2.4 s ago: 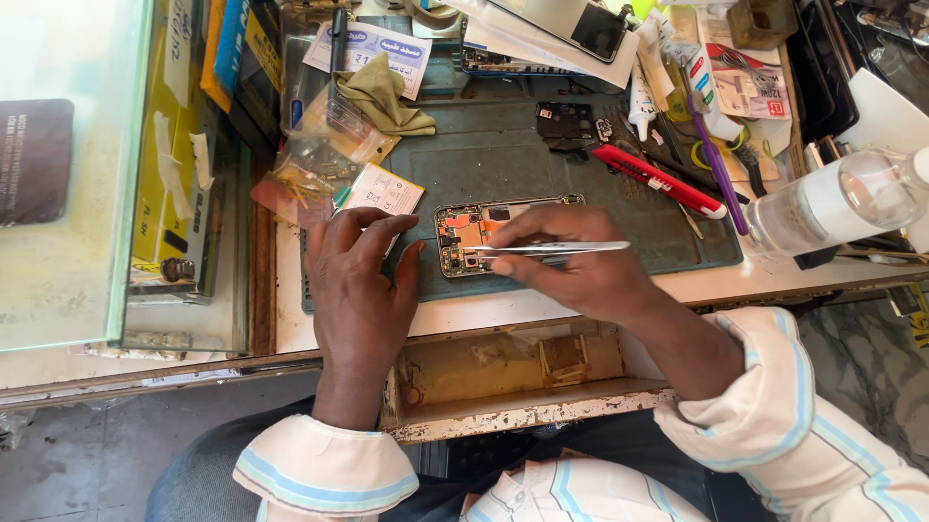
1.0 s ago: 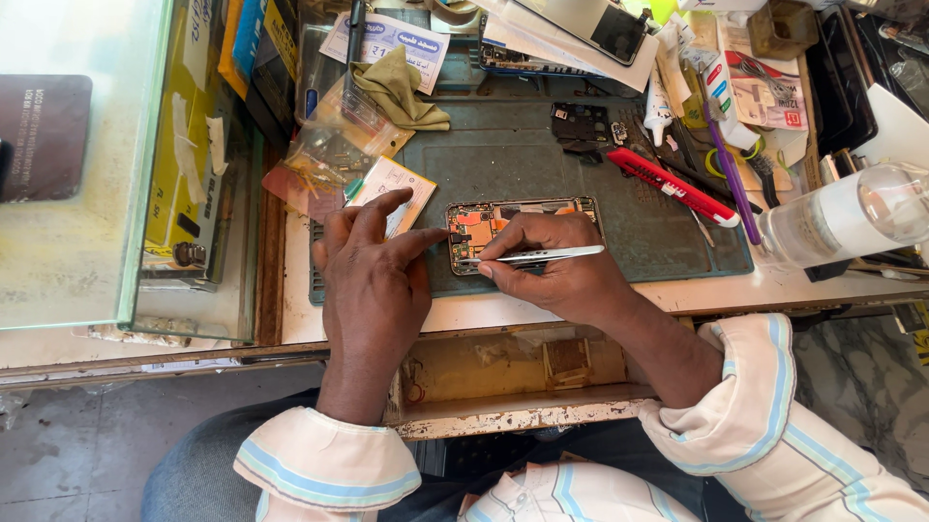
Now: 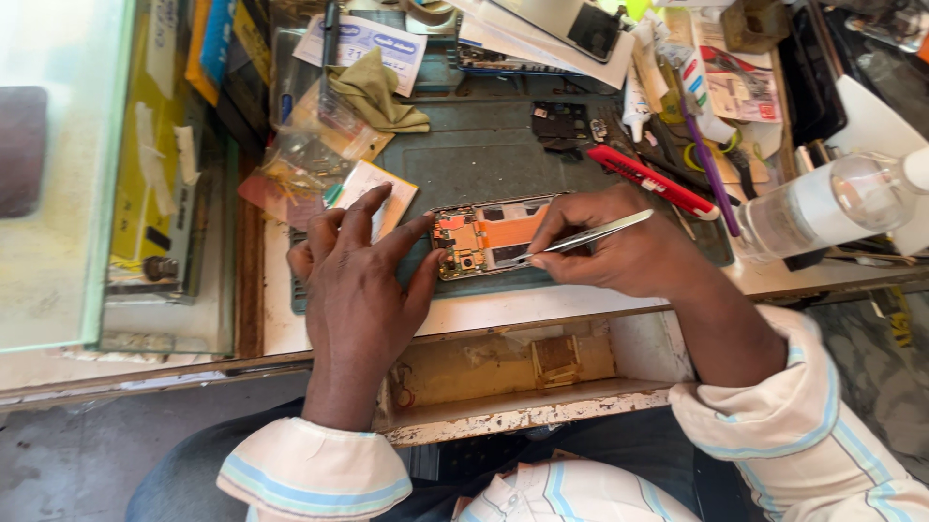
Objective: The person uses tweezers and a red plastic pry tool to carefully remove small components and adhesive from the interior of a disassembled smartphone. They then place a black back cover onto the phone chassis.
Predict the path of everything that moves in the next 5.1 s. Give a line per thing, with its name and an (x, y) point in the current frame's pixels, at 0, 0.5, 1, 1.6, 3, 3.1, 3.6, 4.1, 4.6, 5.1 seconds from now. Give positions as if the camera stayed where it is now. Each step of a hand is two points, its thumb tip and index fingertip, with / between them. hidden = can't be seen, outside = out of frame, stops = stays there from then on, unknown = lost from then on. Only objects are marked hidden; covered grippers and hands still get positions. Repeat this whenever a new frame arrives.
metal tweezers: (581, 238) (657, 234) (668, 234) (659, 221) (626, 194) (669, 186) (627, 208) (638, 216) (653, 226) (672, 239)
disassembled smartphone chassis: (505, 235) (508, 235) (509, 233) (507, 230) (507, 233) (509, 233) (506, 238) (504, 241) (509, 244) (566, 323)
left hand: (433, 260)/(427, 218) (435, 263)/(424, 221) (431, 262)/(421, 223) (436, 267)/(420, 222) (438, 266)/(422, 221) (439, 267)/(420, 218) (455, 290)/(424, 204) (454, 294)/(421, 212) (424, 275)/(423, 218) (423, 321)/(416, 268)
right hand: (539, 265)/(545, 253) (612, 254)/(613, 238) (621, 245)/(622, 237) (612, 225)/(619, 220) (568, 192)/(575, 189) (601, 182)/(614, 200) (619, 227)/(649, 220) (568, 278)/(558, 170) (574, 285)/(579, 196) (654, 441)/(752, 296)

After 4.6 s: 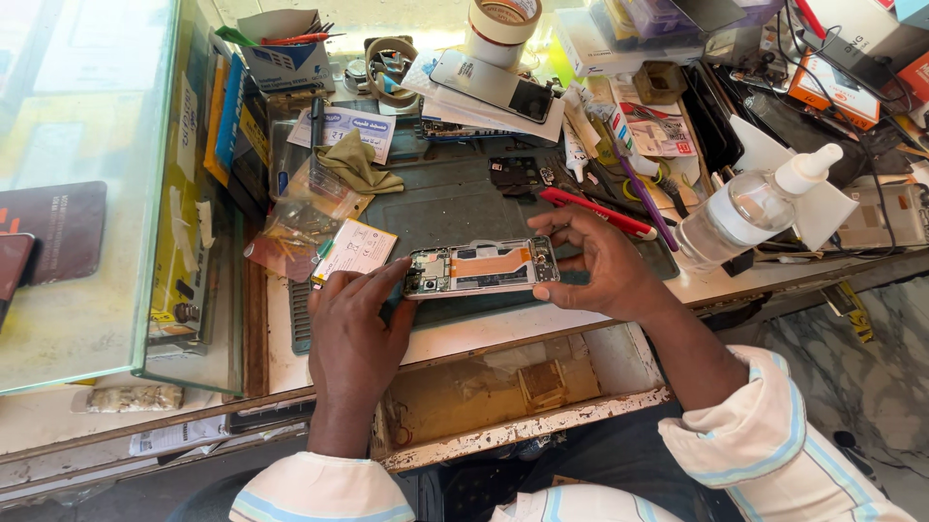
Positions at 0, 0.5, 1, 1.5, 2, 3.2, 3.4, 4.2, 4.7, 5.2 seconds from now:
disassembled smartphone chassis: (480, 268) (522, 311) (557, 381) (655, 405) (567, 342) (476, 266) (475, 265) (469, 260) (469, 256) (468, 246)
left hand: (412, 304)/(405, 254) (411, 333)/(399, 284) (421, 389)/(395, 328) (508, 469)/(508, 442) (449, 356)/(450, 341) (410, 272)/(388, 238) (407, 274)/(387, 238) (418, 280)/(390, 238) (430, 294)/(395, 237) (440, 292)/(372, 216)
right hand: (540, 295)/(534, 222) (603, 393)/(650, 265) (675, 469)/(733, 353) (737, 466)/(801, 299) (698, 392)/(657, 295) (532, 239)/(531, 228) (531, 239)/(528, 230) (522, 297)/(507, 219) (524, 294)/(506, 213) (531, 297)/(545, 188)

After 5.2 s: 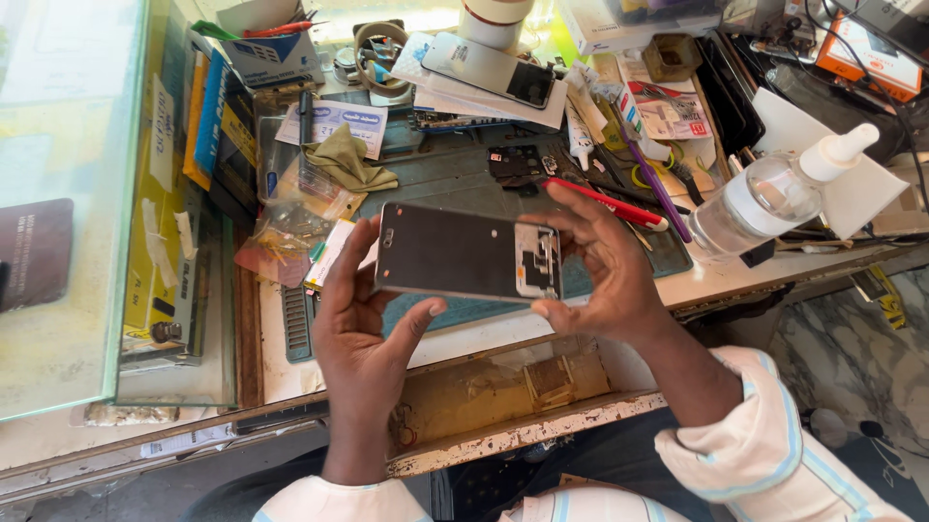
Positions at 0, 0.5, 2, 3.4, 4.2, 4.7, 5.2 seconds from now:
disassembled smartphone chassis: (469, 255) (436, 284) (433, 285) (430, 288) (423, 277) stops
phone panel, black with silver reverse: (488, 71) (488, 71) (493, 61) (569, 133) (463, 214) stops
left hand: (439, 305)/(365, 227) (421, 319)/(376, 228) (425, 309)/(373, 230) (420, 313)/(369, 238) (432, 305)/(367, 231) stops
right hand: (537, 309)/(552, 189) (520, 345)/(494, 237) (506, 69)/(502, 47) (603, 154)/(539, 124) (491, 294)/(461, 190) (486, 297)/(455, 193) (488, 300)/(453, 199)

